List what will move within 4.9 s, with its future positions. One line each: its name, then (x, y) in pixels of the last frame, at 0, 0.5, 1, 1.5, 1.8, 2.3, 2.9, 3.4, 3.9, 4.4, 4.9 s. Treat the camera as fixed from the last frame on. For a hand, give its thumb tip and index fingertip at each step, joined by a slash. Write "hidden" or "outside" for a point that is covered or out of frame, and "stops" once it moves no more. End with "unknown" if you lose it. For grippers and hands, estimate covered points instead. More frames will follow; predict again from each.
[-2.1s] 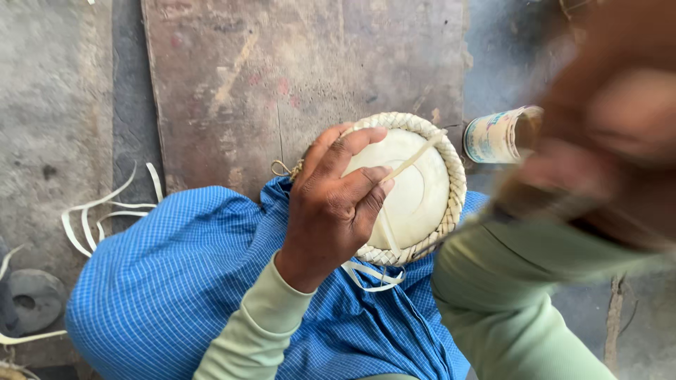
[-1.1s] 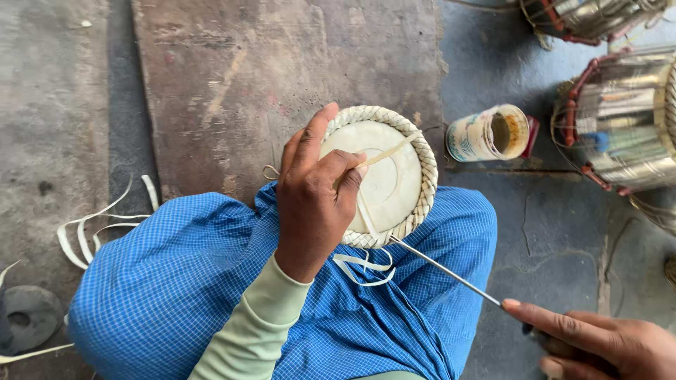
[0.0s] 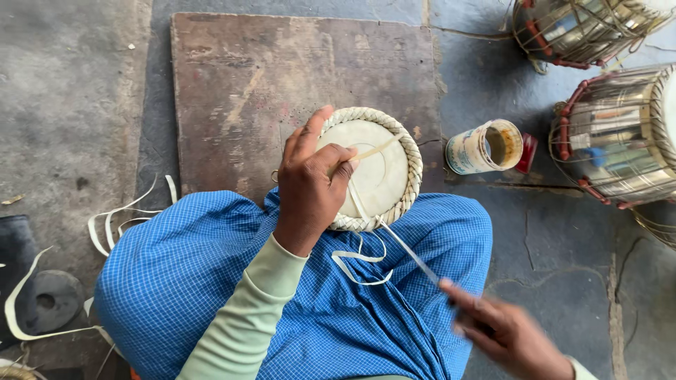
small tabla drum with braided cream rim: (361, 171) (357, 162) (363, 162) (355, 167) (355, 167) (355, 167) (357, 162) (357, 162) (356, 162) (353, 139) (323, 138)
awl with wooden handle: (450, 296) (388, 281) (384, 281) (384, 281) (384, 281) (384, 281) (384, 281) (384, 281) (384, 281) (394, 275) (401, 353)
cream rawhide lacing strip: (355, 159) (350, 148) (397, 243) (397, 267) (392, 252) (380, 252) (342, 176) (343, 175) (358, 197) (370, 236) (321, 210)
left hand: (355, 163)/(351, 153) (350, 147)/(343, 141) (372, 201)/(377, 198) (376, 260)/(372, 245) (393, 265)/(385, 256) (396, 265)/(386, 261) (354, 188)/(350, 178) (356, 185)/(349, 172) (367, 203)/(358, 199) (361, 167)/(356, 159) (323, 159)/(319, 151)
right hand: (460, 328)/(438, 296) (390, 278)/(377, 295) (422, 255)/(399, 245) (407, 262)/(393, 256) (399, 268)/(387, 257) (401, 272)/(384, 253) (396, 244)/(392, 217) (392, 228)/(387, 205) (375, 196)/(383, 194) (386, 259)/(361, 242) (395, 374)/(386, 347)

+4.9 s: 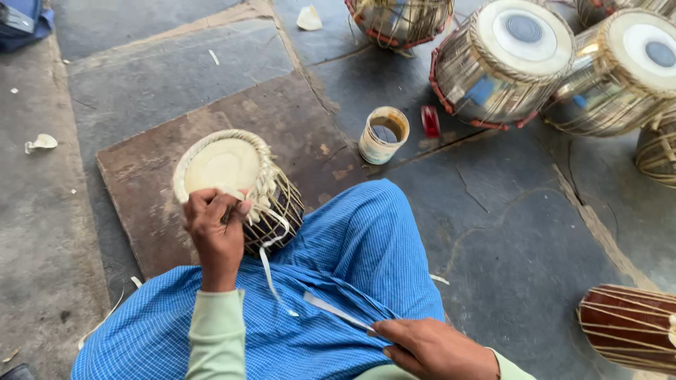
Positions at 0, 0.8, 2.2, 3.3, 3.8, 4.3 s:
small tabla drum with braided cream rim: (237, 188) (256, 198) (254, 200) (269, 185) (250, 199) (258, 201)
awl with wooden handle: (374, 331) (325, 278) (325, 290) (272, 195) (330, 203) (333, 149)
cream rawhide lacing strip: (266, 245) (306, 244) (306, 254) (273, 256) stops
left hand: (250, 204)/(242, 199) (285, 236)/(255, 218) (275, 245)/(270, 223) (241, 200)/(224, 171) (258, 238)/(261, 241) (256, 253)/(252, 258)
right hand: (381, 354)/(364, 334) (330, 262)/(335, 258) (325, 293)/(320, 285) (246, 197)/(257, 198) (326, 238)/(319, 182) (392, 154)/(396, 124)

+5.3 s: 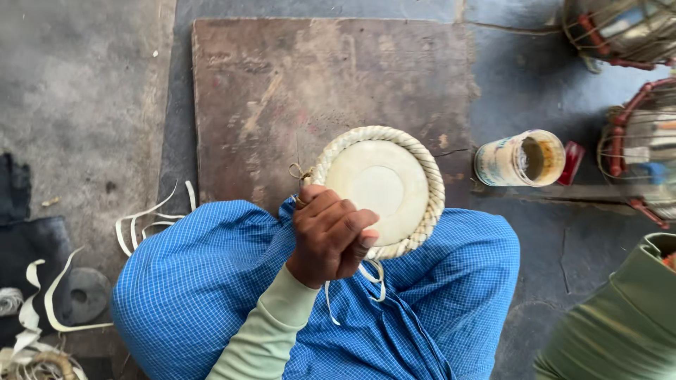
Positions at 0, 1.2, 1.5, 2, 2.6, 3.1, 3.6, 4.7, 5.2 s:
small tabla drum with braided cream rim: (376, 193) (364, 195) (365, 196) (366, 208) (367, 197) stops
awl with wooden handle: hidden (411, 170) (397, 175) (374, 202) (363, 183) stops
cream rawhide lacing strip: (364, 274) (364, 274) (364, 274) (364, 274) (358, 250) (364, 275) (370, 281) (348, 293) (316, 287)
left hand: (378, 230)/(374, 217) (376, 255)/(377, 221) (373, 251)/(373, 222) (369, 222)/(366, 206) (359, 240)/(355, 241) (347, 225)/(355, 225) (329, 255)/(349, 239) (352, 255)/(353, 250) (332, 225)/(329, 223)
right hand: (669, 166)/outside (464, 2)/(422, 21) (397, 34)/(374, 76) (419, 112)/(420, 154) (366, 253)/(372, 242) (386, 291)/(379, 296) (428, 278)/(426, 281) (376, 270)/(388, 251) (345, 311)/(346, 292)

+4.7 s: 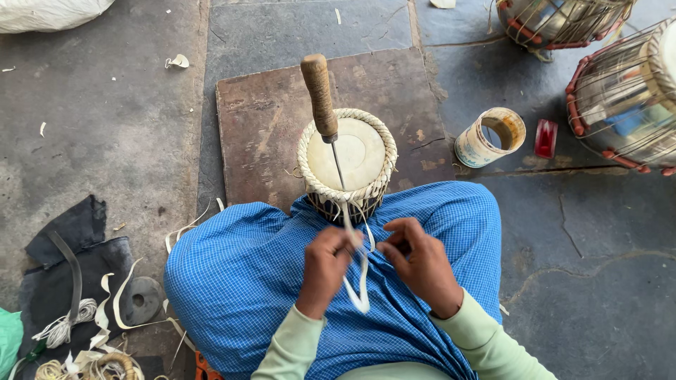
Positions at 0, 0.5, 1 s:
cream rawhide lacing strip: (362, 280) (333, 280) (325, 274)
left hand: (358, 240)/(359, 236) (339, 219)/(336, 219) (343, 222)/(343, 214)
right hand: (380, 248)/(387, 230) (356, 285)/(355, 269) (355, 259)/(365, 253)

